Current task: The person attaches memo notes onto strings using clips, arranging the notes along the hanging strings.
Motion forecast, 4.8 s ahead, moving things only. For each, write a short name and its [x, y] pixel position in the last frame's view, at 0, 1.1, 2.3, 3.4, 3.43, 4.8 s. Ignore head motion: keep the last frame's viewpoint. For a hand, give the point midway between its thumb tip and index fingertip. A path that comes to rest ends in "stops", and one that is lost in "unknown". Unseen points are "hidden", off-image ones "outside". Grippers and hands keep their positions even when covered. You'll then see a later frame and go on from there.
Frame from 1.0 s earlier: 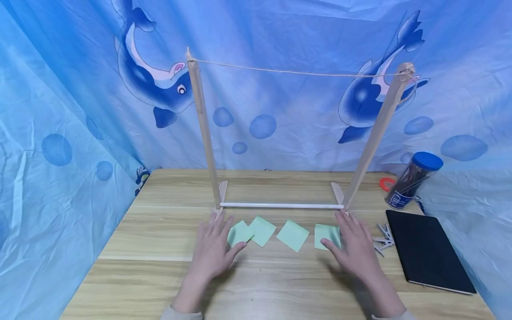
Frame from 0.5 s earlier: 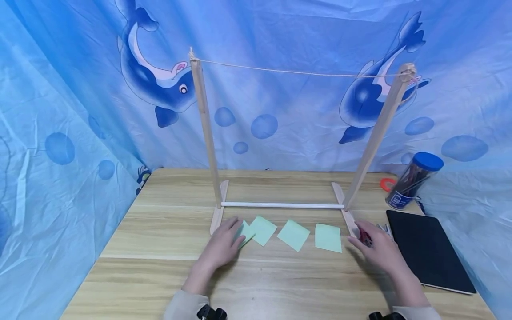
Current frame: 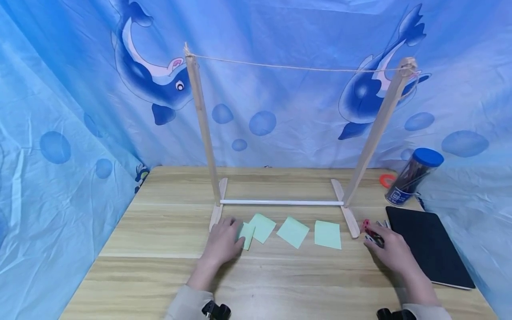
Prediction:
green memo note: [246, 235] [246, 243] [247, 226] [243, 211] [242, 211] [225, 137]
red clothespin: [367, 228] [363, 229] [364, 225] [367, 210] [366, 210] [285, 110]
left hand: [239, 232] [238, 232] [231, 221] [225, 214] [225, 213] [204, 120]
right hand: [364, 235] [367, 230] [367, 223] [367, 212] [366, 211] [286, 104]

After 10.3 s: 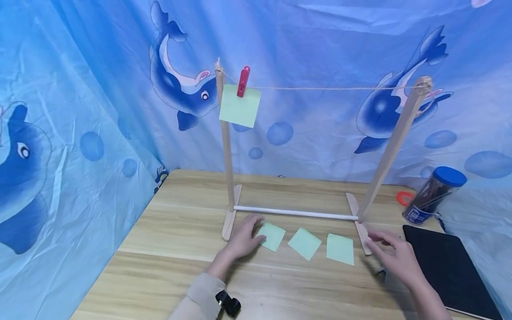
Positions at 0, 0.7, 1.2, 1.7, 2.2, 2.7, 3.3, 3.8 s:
green memo note: [271, 236] [270, 234] [268, 235] [269, 223] [274, 216] [277, 189] [282, 156] [283, 133]
gray clothespin: [382, 274] [386, 271] [389, 270] [389, 257] [381, 239] [370, 209] [347, 144] [314, 88]
left hand: [261, 229] [259, 235] [255, 230] [253, 225] [257, 210] [259, 187] [264, 141] [266, 117]
right hand: [365, 240] [372, 276] [376, 273] [381, 256] [378, 241] [369, 208] [349, 140] [314, 73]

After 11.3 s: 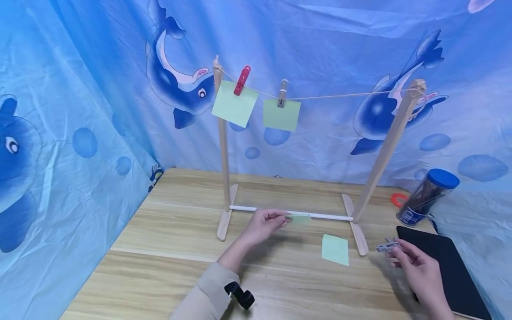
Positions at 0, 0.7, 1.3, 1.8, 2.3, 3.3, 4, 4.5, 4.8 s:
green memo note: [299, 219] [303, 185] [311, 146] [320, 136] [319, 133] [321, 123] [322, 122] [323, 117] [323, 117]
gray clothespin: [388, 247] [374, 189] [358, 126] [342, 85] [332, 91] [328, 99] stops
left hand: [283, 219] [291, 171] [298, 132] [304, 120] [304, 118] [304, 108] [304, 111] [297, 138] [297, 163]
right hand: [393, 246] [380, 186] [367, 111] [343, 66] [329, 74] [324, 82] [322, 85] [322, 83] [345, 69]

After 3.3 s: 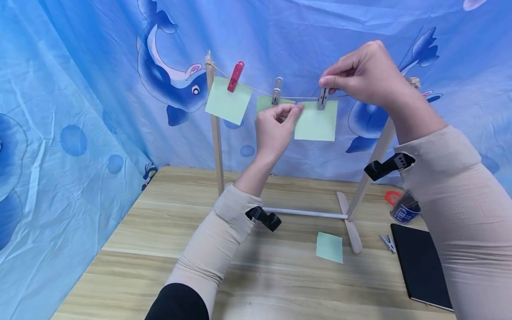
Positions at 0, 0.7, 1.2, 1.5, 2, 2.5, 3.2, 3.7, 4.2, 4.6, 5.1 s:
green memo note: [330, 247] [330, 247] [330, 247] [330, 247] [330, 247] [330, 247] [325, 254] [317, 250] [315, 234] [317, 227] [323, 215]
gray clothespin: [388, 244] [388, 244] [388, 244] [388, 244] [388, 244] [387, 245] [386, 246] [383, 247] [384, 240] [388, 236] [399, 215]
left hand: [299, 106] [298, 109] [292, 136] [292, 162] [299, 215] [317, 240] [321, 255] [311, 247] [305, 235] [306, 228] [310, 207]
right hand: [319, 79] [317, 83] [317, 80] [340, 66] [376, 158] [369, 220] [374, 250] [371, 250] [376, 242] [381, 235] [392, 217]

